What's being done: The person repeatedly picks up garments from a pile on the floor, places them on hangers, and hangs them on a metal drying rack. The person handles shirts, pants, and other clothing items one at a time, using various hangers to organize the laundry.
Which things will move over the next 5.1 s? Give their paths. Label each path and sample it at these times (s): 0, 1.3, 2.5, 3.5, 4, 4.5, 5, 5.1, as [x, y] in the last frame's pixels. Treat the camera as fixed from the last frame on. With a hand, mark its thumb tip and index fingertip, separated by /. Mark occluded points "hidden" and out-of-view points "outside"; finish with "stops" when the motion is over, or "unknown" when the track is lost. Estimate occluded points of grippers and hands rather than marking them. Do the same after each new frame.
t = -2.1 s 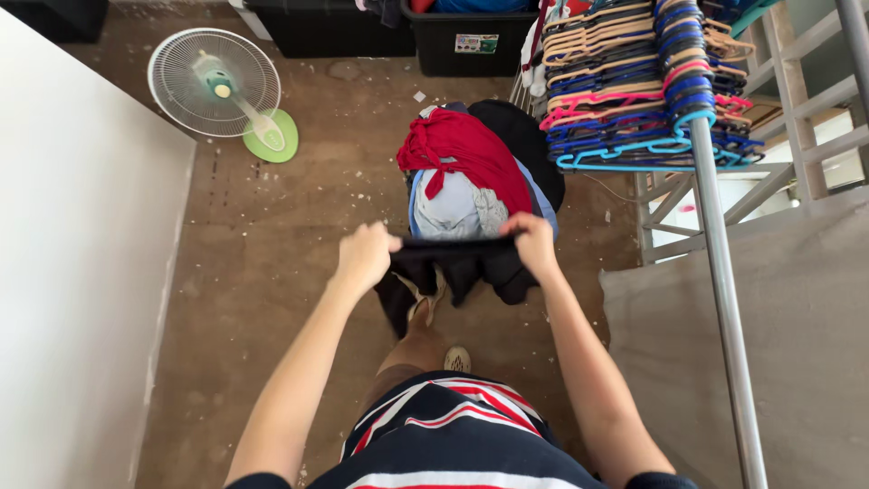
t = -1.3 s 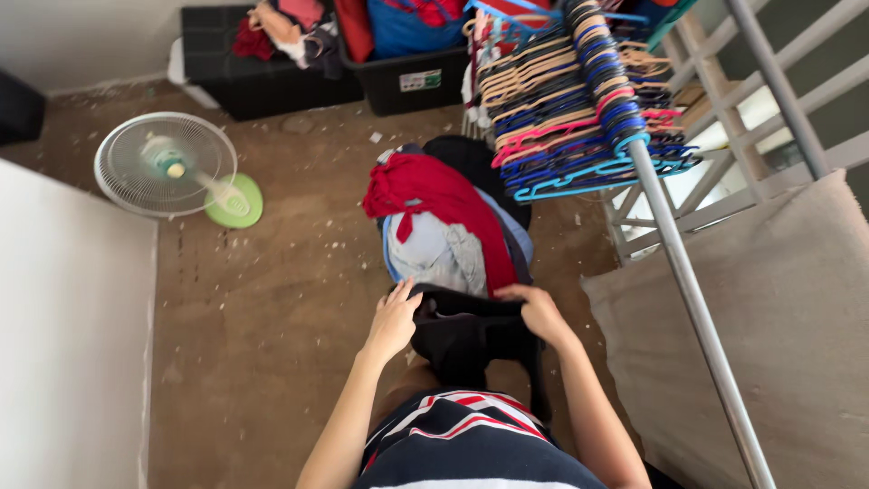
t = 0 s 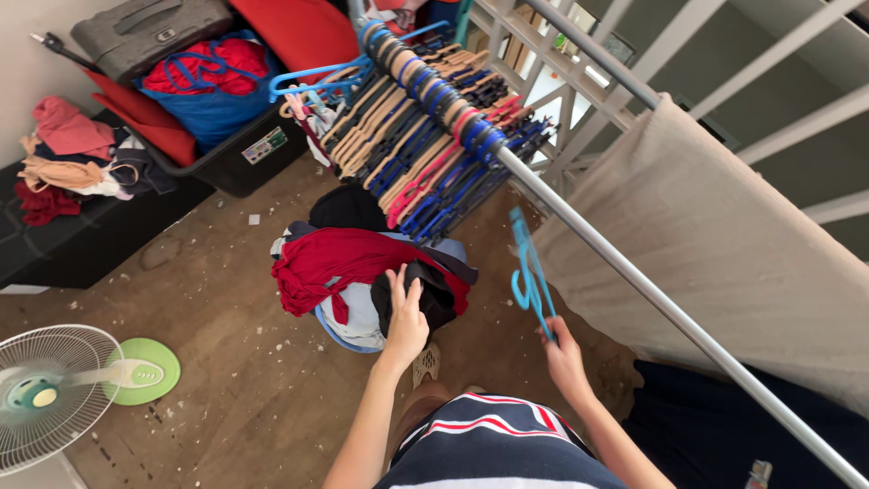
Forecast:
black garment: [426, 296] outside [471, 440] [546, 436] [641, 466] outside outside outside
light blue plastic hanger: [531, 272] outside [453, 447] outside outside outside outside outside
left hand: [413, 313]/[419, 279] [572, 459]/[557, 453] [416, 389]/[412, 383] [488, 383]/[484, 341] [634, 424]/[647, 392] [792, 479]/[792, 457] outside outside
right hand: [547, 336]/[542, 331] [556, 485]/[565, 468] outside/[544, 471] outside/[631, 485] outside outside outside outside

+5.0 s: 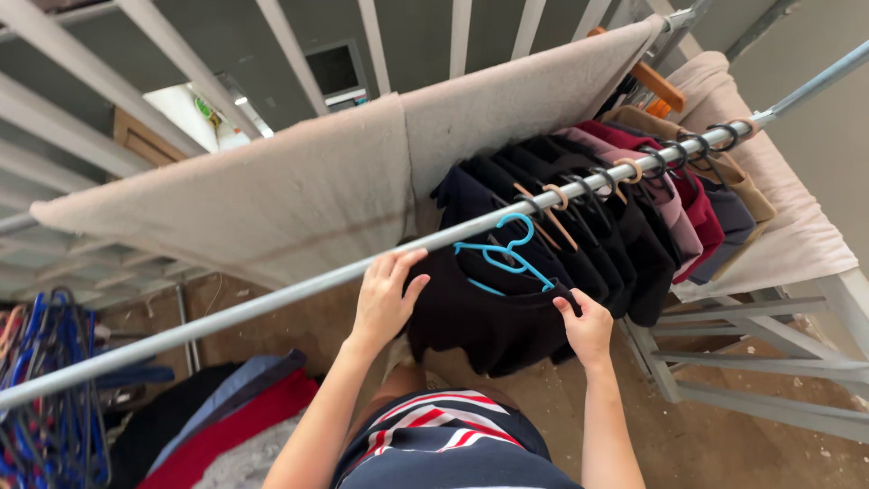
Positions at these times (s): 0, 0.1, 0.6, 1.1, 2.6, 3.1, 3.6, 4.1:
black garment: [486, 312] [488, 296] [497, 246] [490, 253] hidden hidden hidden hidden
light blue plastic hanger: [500, 258] [504, 241] [503, 225] [498, 219] hidden hidden hidden hidden
red garment: [238, 428] [238, 428] [238, 428] [238, 428] [238, 428] outside outside outside
left hand: [427, 278]/[424, 256] [429, 268]/[431, 254] [495, 222]/[500, 186] [496, 214]/[505, 179] outside outside outside outside
right hand: [552, 295]/[565, 298] [548, 279]/[560, 283] [521, 273]/[530, 267] [518, 276]/[534, 251] outside outside outside outside

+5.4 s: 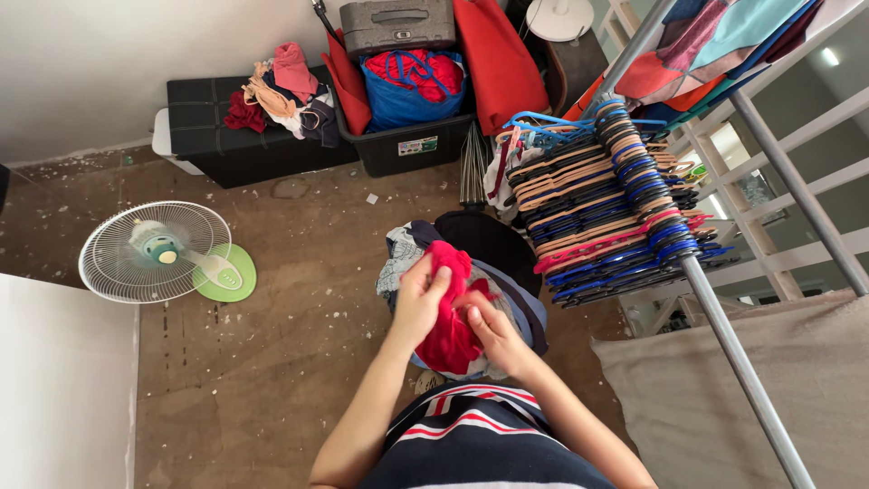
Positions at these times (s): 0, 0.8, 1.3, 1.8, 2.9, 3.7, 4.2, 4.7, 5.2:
red garment: [451, 310] [433, 294] [424, 312] [429, 319] [532, 311] [517, 328] [553, 338] [527, 333] [529, 334]
black plastic hanger: hidden hidden hidden hidden hidden [642, 293] [644, 289] [650, 350] [532, 391]
left hand: [452, 269]/[460, 266] [344, 297]/[334, 291] [365, 299]/[375, 289] [412, 291]/[386, 266] [439, 310]/[447, 298] [466, 319]/[462, 306] [486, 346]/[495, 320] [461, 338]/[482, 301] [491, 342]/[516, 328]
right hand: [465, 316]/[457, 316] [514, 258]/[517, 239] [466, 310]/[471, 294] [463, 339]/[464, 338] [586, 312]/[582, 319] [620, 295]/[621, 300] [617, 291]/[615, 295] [627, 393]/[622, 390] [566, 432]/[565, 430]

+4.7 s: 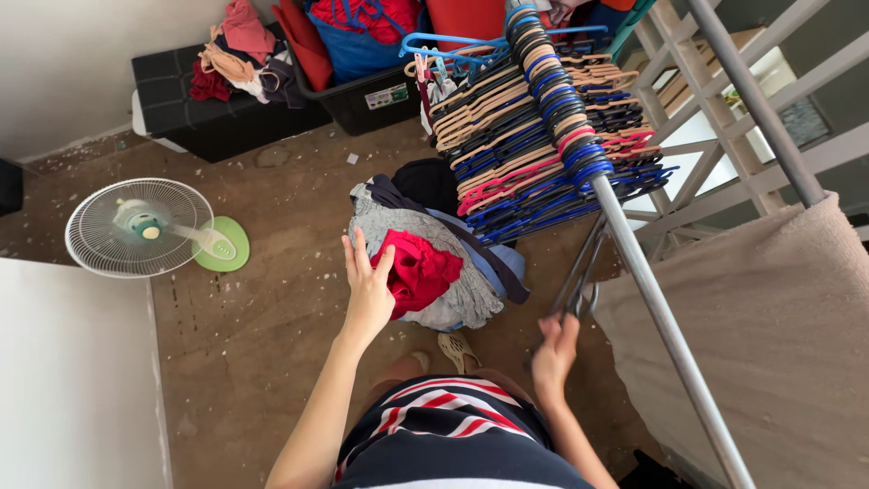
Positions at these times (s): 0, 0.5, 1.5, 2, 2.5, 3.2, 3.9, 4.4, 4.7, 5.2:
red garment: [417, 272] [428, 260] [395, 318] [454, 342] [489, 360] [471, 356] outside outside outside outside
black plastic hanger: [578, 278] [451, 329] [480, 386] [451, 294] [440, 362] [478, 368] outside outside outside hidden
left hand: [378, 286]/[392, 247] [401, 286]/[423, 269] [366, 332]/[370, 319] [356, 295]/[359, 286] [379, 337]/[375, 326] [417, 294]/[422, 295] outside outside outside outside
right hand: [556, 323]/[553, 320] [484, 365]/[481, 362] [395, 334]/[391, 317] [541, 476]/[525, 465] [650, 466]/[629, 453] [561, 445]/[563, 431] outside outside outside outside

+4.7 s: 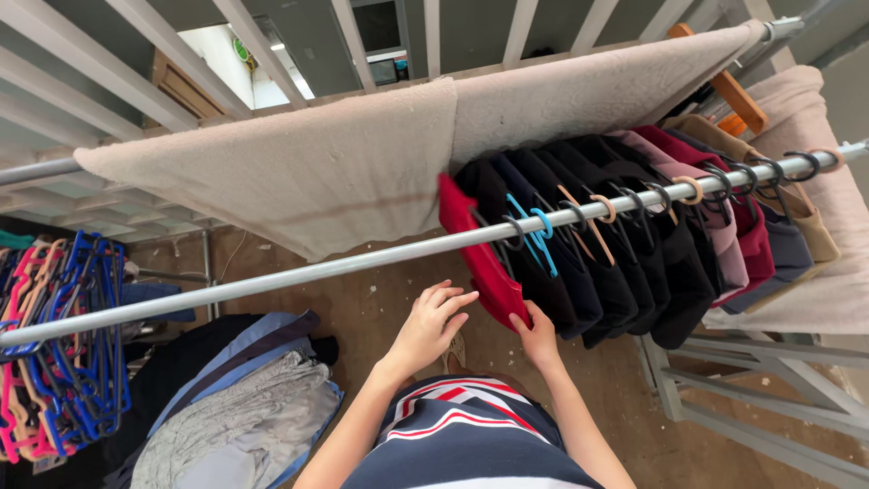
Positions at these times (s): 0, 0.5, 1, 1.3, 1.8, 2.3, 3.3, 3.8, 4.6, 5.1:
grey garment with green pattern: [244, 424] [244, 424] [244, 424] [244, 424] [226, 434] [206, 461] outside outside [229, 460] [293, 394]
left hand: [464, 318]/[473, 295] [340, 398]/[338, 371] outside outside outside outside outside outside outside outside
right hand: [512, 314]/[516, 304] [398, 353]/[391, 340] outside outside [128, 482]/[107, 469] outside outside outside [135, 471]/outside [248, 386]/[202, 400]

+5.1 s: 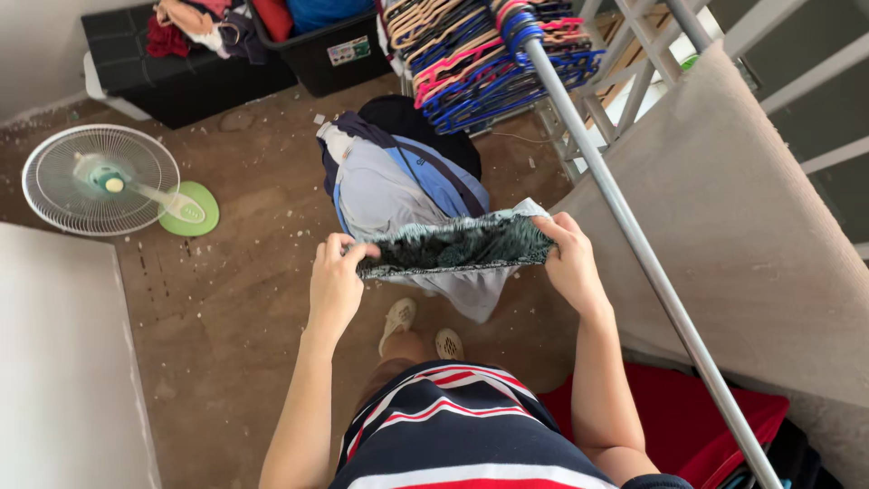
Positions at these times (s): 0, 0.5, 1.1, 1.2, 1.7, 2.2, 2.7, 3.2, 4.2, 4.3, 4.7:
grey garment with green pattern: [455, 254] [458, 226] [428, 129] [434, 135] [416, 142] [482, 192] [543, 259] [440, 260] [368, 252] [358, 235] [365, 219]
black plastic hanger: hidden hidden [518, 97] [517, 96] [532, 155] [498, 247] [558, 258] [457, 235] [367, 238] [387, 224] [405, 214]
left hand: [349, 273]/[372, 250] [404, 244]/[406, 215] [450, 197]/[443, 173] [435, 195]/[433, 177] [388, 164]/[395, 157] [449, 199]/[470, 183] [493, 237]/[501, 228] [385, 239]/[371, 238] [327, 247]/[303, 249] [267, 218]/[256, 233] [284, 231]/[284, 229]
right hand: [556, 251]/[535, 217] [538, 235]/[516, 214] [491, 101]/[494, 107] [495, 100]/[496, 106] [527, 166]/[523, 168] [537, 282]/[534, 293] [601, 278]/[600, 276] [464, 294]/[474, 279] [458, 258]/[444, 238] [485, 248]/[466, 235] [501, 241]/[488, 232]

